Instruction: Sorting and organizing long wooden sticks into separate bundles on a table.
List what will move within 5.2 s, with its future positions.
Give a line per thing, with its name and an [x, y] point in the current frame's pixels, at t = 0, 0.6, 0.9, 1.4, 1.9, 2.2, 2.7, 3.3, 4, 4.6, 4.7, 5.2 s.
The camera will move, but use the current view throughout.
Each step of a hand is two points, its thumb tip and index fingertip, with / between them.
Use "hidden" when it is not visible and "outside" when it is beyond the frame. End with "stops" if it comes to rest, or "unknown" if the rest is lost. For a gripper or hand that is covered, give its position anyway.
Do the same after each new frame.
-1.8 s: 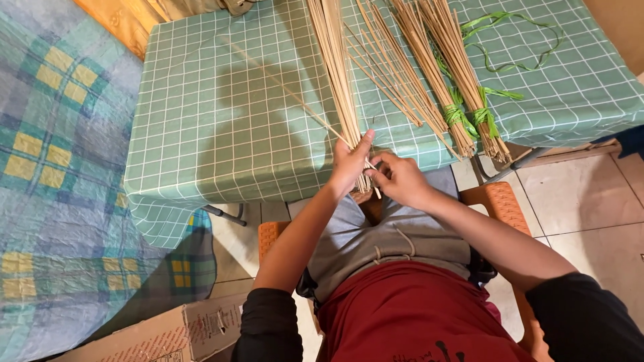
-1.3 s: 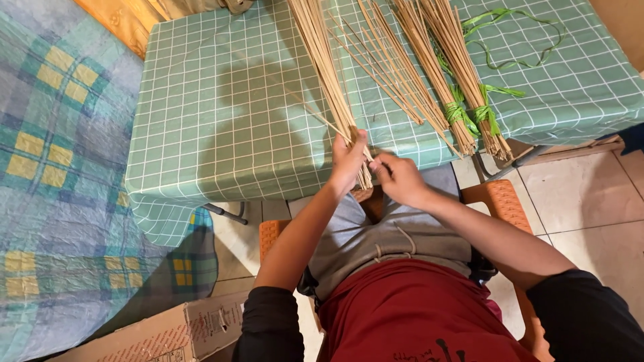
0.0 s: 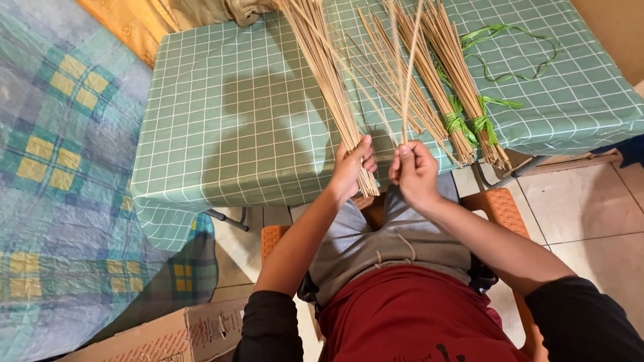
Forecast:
large untied bundle of wooden sticks: [332, 88] [344, 89] [346, 91] [323, 80] [325, 75] [336, 77] [340, 85] [354, 91] [326, 85] [343, 87] [354, 88] [340, 83]
left hand: [367, 135]/[362, 143] [383, 140]/[370, 151] [376, 148]/[368, 148] [366, 110]/[360, 118] [378, 100]/[376, 119] [371, 107]/[374, 130] [389, 120]/[379, 144] [387, 113]/[384, 111] [358, 99]/[352, 126] [381, 111]/[375, 106] [389, 127]/[388, 123] [381, 116]/[391, 115]
right hand: [407, 144]/[398, 153] [379, 166]/[375, 177] [372, 169]/[374, 181] [391, 139]/[383, 151] [438, 131]/[400, 130] [394, 131]/[379, 140] [376, 168]/[394, 123] [382, 186]/[375, 174] [359, 182]/[373, 157] [364, 161]/[367, 142] [369, 157]/[370, 139] [355, 160]/[360, 135]

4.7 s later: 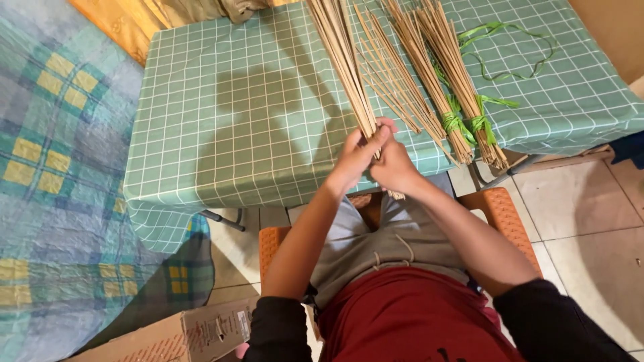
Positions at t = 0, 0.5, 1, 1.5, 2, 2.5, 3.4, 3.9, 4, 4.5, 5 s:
large untied bundle of wooden sticks: [353, 88] [339, 84] [329, 87] [327, 95] [324, 93] [325, 94] [337, 105] [316, 101] stops
few thin wooden sticks: hidden hidden hidden [397, 70] [399, 79] [389, 84] [348, 130] hidden hidden hidden hidden
left hand: [389, 128]/[387, 123] [381, 117]/[390, 116] [351, 119]/[354, 141] [338, 112]/[349, 135] [338, 116]/[349, 137] [340, 116]/[354, 135] [363, 131]/[354, 134] [348, 123]/[346, 135] [346, 121]/[345, 135] [343, 119]/[342, 133] [348, 119]/[347, 134]
right hand: [368, 158]/[370, 140] [355, 162]/[359, 136] [418, 126]/[432, 114] [423, 126]/[434, 125] [436, 107]/[436, 107] [410, 122]/[409, 119] [361, 168]/[363, 161] [380, 218]/[381, 185] [393, 230]/[383, 191] [386, 222]/[383, 182] [371, 188]/[386, 173]

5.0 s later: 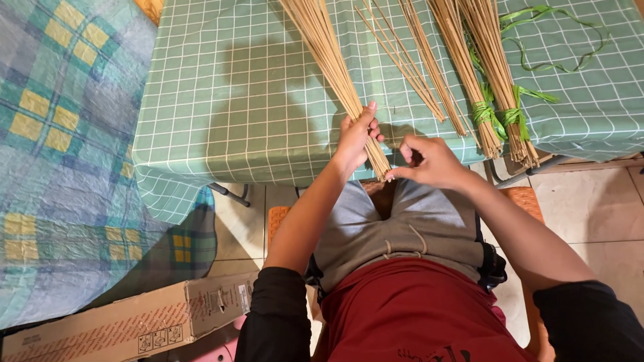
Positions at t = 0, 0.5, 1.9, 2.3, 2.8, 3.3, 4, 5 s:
large untied bundle of wooden sticks: [339, 80] [341, 82] [354, 79] [351, 78] [358, 82] [362, 81] [352, 83] [361, 73]
few thin wooden sticks: [429, 58] [429, 58] [436, 55] [439, 61] [368, 87] hidden hidden hidden
few thin wooden sticks: [408, 68] [408, 68] [408, 68] [408, 68] [408, 68] [408, 68] [408, 68] [422, 59]
left hand: [374, 100]/[370, 117] [374, 100]/[370, 118] [384, 109]/[375, 115] [384, 108]/[375, 116] [389, 105]/[378, 118] [388, 112]/[379, 117] [381, 103]/[375, 119] [387, 106]/[376, 120]
right hand: [390, 176]/[408, 161] [392, 190]/[402, 154] [471, 121]/[477, 87] [463, 116]/[477, 83] [391, 158]/[385, 134] [380, 165]/[381, 142] [376, 193]/[382, 149] [452, 118]/[460, 120]

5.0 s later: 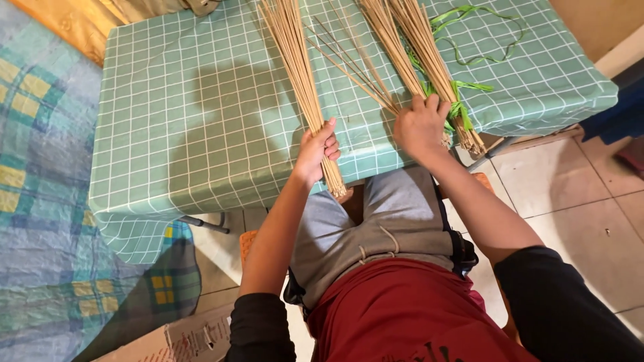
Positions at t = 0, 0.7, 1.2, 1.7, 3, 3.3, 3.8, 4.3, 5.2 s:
large untied bundle of wooden sticks: [304, 90] [301, 92] [290, 91] [296, 95] [291, 99] [286, 99] [293, 102] [291, 100] [287, 95]
few thin wooden sticks: [362, 68] [362, 62] [352, 66] [288, 102] hidden hidden hidden hidden hidden
right hand: [401, 118]/[408, 119] [411, 101]/[404, 101] [389, 120]/[389, 119] [348, 162]/[347, 163] [362, 204]/[351, 173] [358, 205]/[349, 175] [350, 194]/[345, 169] [347, 199]/[347, 173] [350, 181]/[353, 170]

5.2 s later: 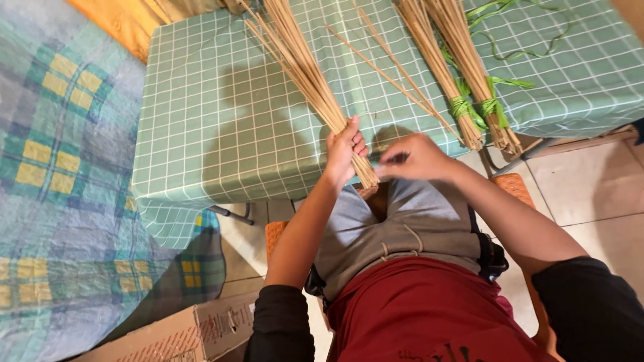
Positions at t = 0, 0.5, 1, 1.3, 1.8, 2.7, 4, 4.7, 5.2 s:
large untied bundle of wooden sticks: [316, 90] [317, 87] [317, 87] [318, 87] [318, 90] [321, 90] [321, 87] [337, 85] [292, 59]
pair of thin wooden sticks: [397, 78] [394, 73] [388, 71] [387, 72] [383, 81] [380, 82] [364, 121] hidden hidden
left hand: [357, 115]/[353, 128] [358, 116]/[352, 129] [359, 116]/[353, 128] [359, 115]/[353, 128] [359, 115]/[354, 127] [361, 115]/[354, 127] [365, 118]/[357, 130] [378, 122]/[373, 126] [337, 69]/[333, 82]
right hand: [375, 177]/[379, 166] [426, 116]/[427, 98] [426, 121]/[426, 108] [427, 117]/[430, 113] [427, 119]/[427, 115] [425, 117]/[428, 112] [375, 144]/[371, 155] [372, 155]/[380, 167] [404, 170]/[403, 144]

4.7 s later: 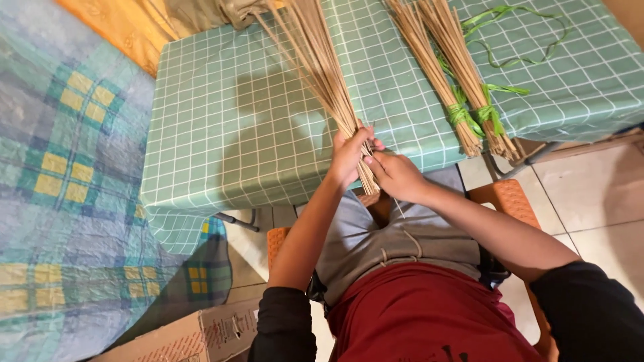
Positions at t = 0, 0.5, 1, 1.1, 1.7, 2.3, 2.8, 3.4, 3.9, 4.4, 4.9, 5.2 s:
large untied bundle of wooden sticks: [332, 93] [287, 69] [277, 85] [276, 82] [312, 91] [331, 93] [326, 91] [332, 87] [363, 86] [336, 83] [318, 83] [327, 90]
left hand: [372, 127]/[368, 131] [331, 77]/[327, 90] [323, 95]/[318, 106] [329, 102]/[325, 111] [353, 111]/[344, 116] [373, 120]/[363, 122] [369, 118]/[360, 121] [379, 119]/[370, 127] [406, 124]/[403, 143] [365, 96]/[371, 86] [358, 95]/[349, 115] [364, 101]/[355, 121]
right hand: [367, 159]/[375, 171] [397, 174]/[395, 148] [395, 176]/[402, 136] [392, 176]/[393, 148] [388, 192]/[389, 173] [395, 213]/[387, 175] [399, 222]/[386, 172] [378, 196]/[385, 158] [391, 187]/[395, 165] [392, 194]/[393, 190] [365, 186]/[374, 159] [364, 176]/[363, 164]

